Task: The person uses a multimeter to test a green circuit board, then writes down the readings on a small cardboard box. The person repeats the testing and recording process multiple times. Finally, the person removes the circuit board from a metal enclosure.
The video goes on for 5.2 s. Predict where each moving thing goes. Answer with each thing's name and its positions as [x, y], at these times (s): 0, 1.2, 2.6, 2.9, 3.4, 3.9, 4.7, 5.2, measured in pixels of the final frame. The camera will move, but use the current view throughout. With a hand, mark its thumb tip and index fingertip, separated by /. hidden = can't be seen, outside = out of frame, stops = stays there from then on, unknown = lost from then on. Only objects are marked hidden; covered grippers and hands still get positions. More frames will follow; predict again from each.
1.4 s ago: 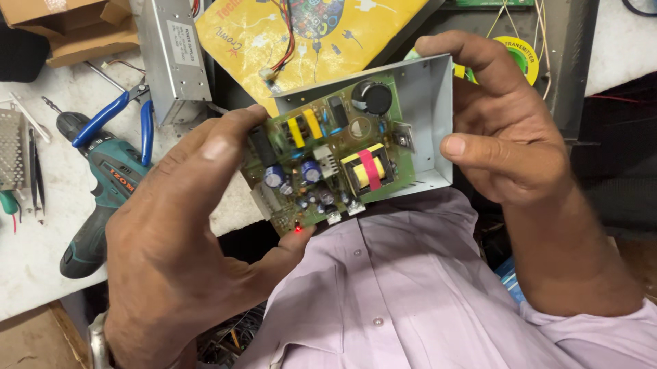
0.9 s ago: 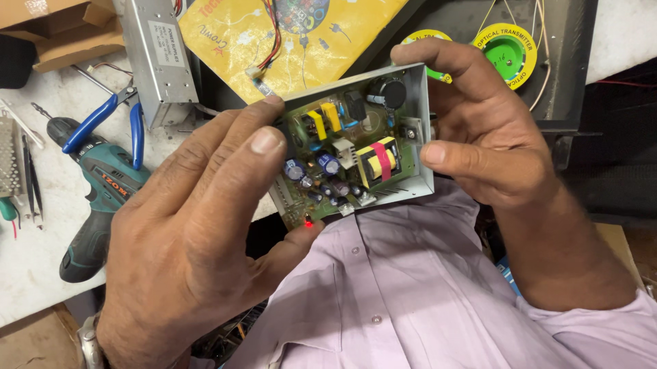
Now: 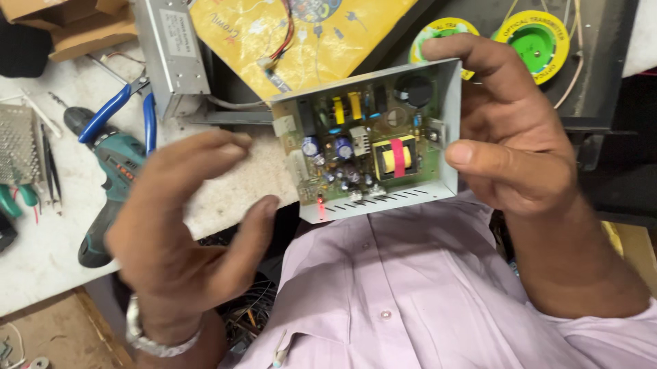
green circuit board: [368, 141] [351, 165] [352, 181] [309, 198] [247, 96] [319, 12] [320, 18] [229, 16]
light gray metal enclosure: [372, 139] [364, 166] [361, 184] [373, 178] [462, 138] [472, 157] [461, 166] [471, 166]
left hand: [288, 187]/[235, 139] [299, 218]/[271, 175] [307, 227]/[280, 199] [264, 241]/[236, 211] [180, 153]/[153, 132] [300, 61]/[275, 52] [333, 60]/outside [157, 47]/outside
right hand: [459, 155]/[436, 56] [445, 176]/[418, 87] [434, 184]/[403, 110] [431, 183]/[397, 105] [532, 157]/[544, 50] [556, 181]/[564, 72] [548, 181]/[524, 86] [552, 177]/[537, 79]

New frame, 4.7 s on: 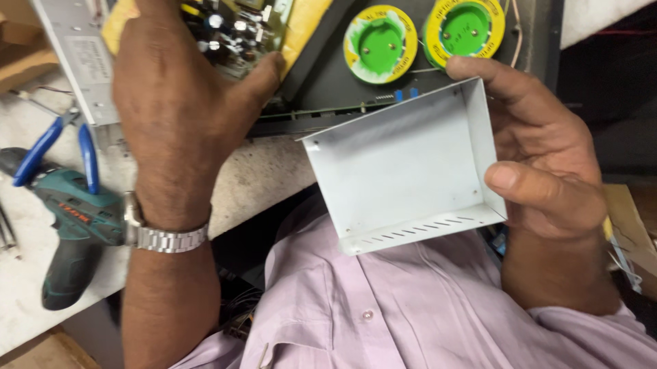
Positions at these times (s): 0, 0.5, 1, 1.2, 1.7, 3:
green circuit board: [234, 23] [103, 43] [140, 68] [143, 68] [163, 101] [128, 142]
light gray metal enclosure: [406, 167] [420, 163] [436, 144] [429, 144] [429, 146] [404, 186]
left hand: [263, 65]/outside [6, 94]/[81, 5] [53, 154]/[176, 54] [51, 152]/[175, 45] [62, 184]/[209, 77] [57, 219]/[183, 123]
right hand: [491, 176]/[459, 72] [499, 168]/[474, 62] [496, 149]/[484, 53] [495, 170]/[484, 70] [501, 169]/[488, 68] [491, 196]/[458, 80]

